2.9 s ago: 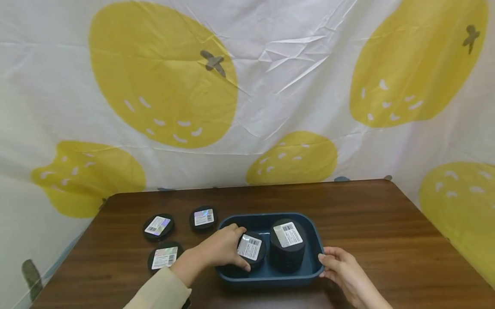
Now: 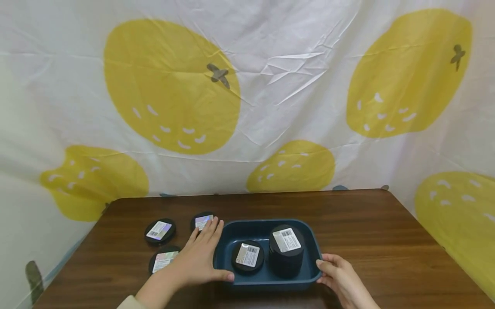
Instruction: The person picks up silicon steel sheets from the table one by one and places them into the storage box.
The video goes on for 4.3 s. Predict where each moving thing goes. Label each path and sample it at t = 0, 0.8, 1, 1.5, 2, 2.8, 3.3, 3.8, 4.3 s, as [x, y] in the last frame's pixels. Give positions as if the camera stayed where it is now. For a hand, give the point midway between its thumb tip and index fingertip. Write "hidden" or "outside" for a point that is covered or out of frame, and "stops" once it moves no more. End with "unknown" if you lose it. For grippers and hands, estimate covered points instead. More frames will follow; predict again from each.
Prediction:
left hand: [227, 240] [203, 250] [194, 251] [171, 247] [162, 249] [166, 259] stops

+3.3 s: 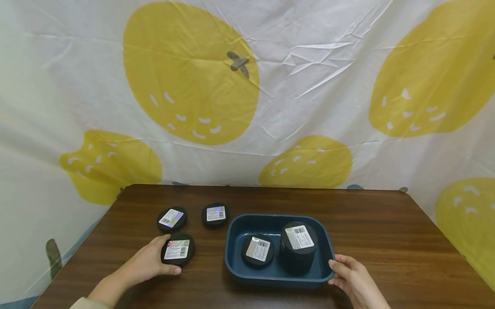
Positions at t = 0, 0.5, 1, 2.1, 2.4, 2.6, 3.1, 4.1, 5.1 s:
black round steel sheet with label: [177, 250] [178, 249] [178, 250] [179, 248] [182, 247] [183, 245] [191, 243] [243, 236] [257, 237]
left hand: [178, 245] [179, 245] [179, 244] [180, 242] [182, 241] [184, 239] [192, 236] [239, 229] [252, 232]

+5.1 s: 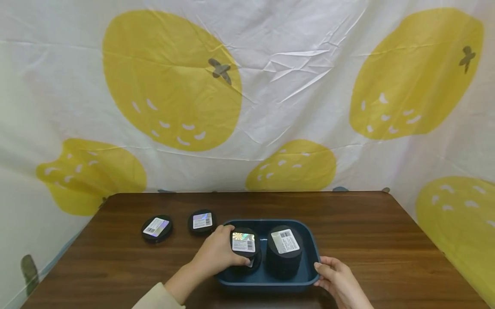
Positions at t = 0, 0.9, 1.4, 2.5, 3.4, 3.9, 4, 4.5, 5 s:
left hand: [238, 238] [241, 244] [241, 250] [243, 243] [233, 239] [216, 243] [215, 245] [205, 250] [192, 245]

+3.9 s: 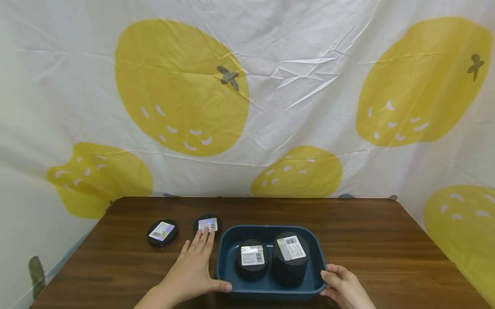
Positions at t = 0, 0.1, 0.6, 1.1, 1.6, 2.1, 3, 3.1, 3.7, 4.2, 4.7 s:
left hand: [222, 249] [220, 250] [210, 255] [197, 250] [184, 247] [174, 239] [163, 226] stops

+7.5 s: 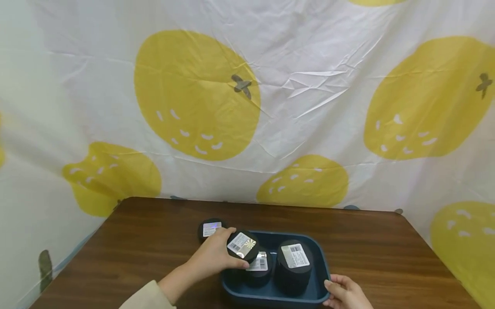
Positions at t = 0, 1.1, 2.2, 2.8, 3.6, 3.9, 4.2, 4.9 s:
black round steel sheet with label: [242, 245] [256, 256] stops
left hand: [239, 240] [253, 250] [247, 246] [236, 245] [211, 239] [205, 238] [202, 235] [208, 225]

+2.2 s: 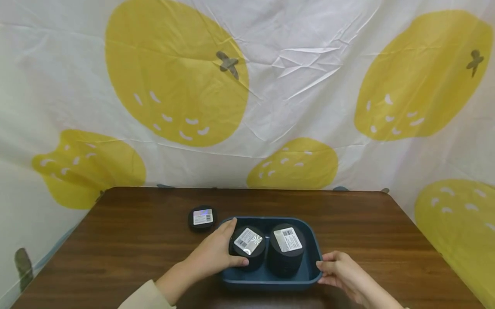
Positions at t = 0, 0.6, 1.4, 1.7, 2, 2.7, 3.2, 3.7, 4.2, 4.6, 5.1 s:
left hand: [239, 232] [228, 232] [202, 227] [196, 226] [193, 223] [199, 212] [201, 214] [202, 214] [198, 216] [197, 213] [209, 214]

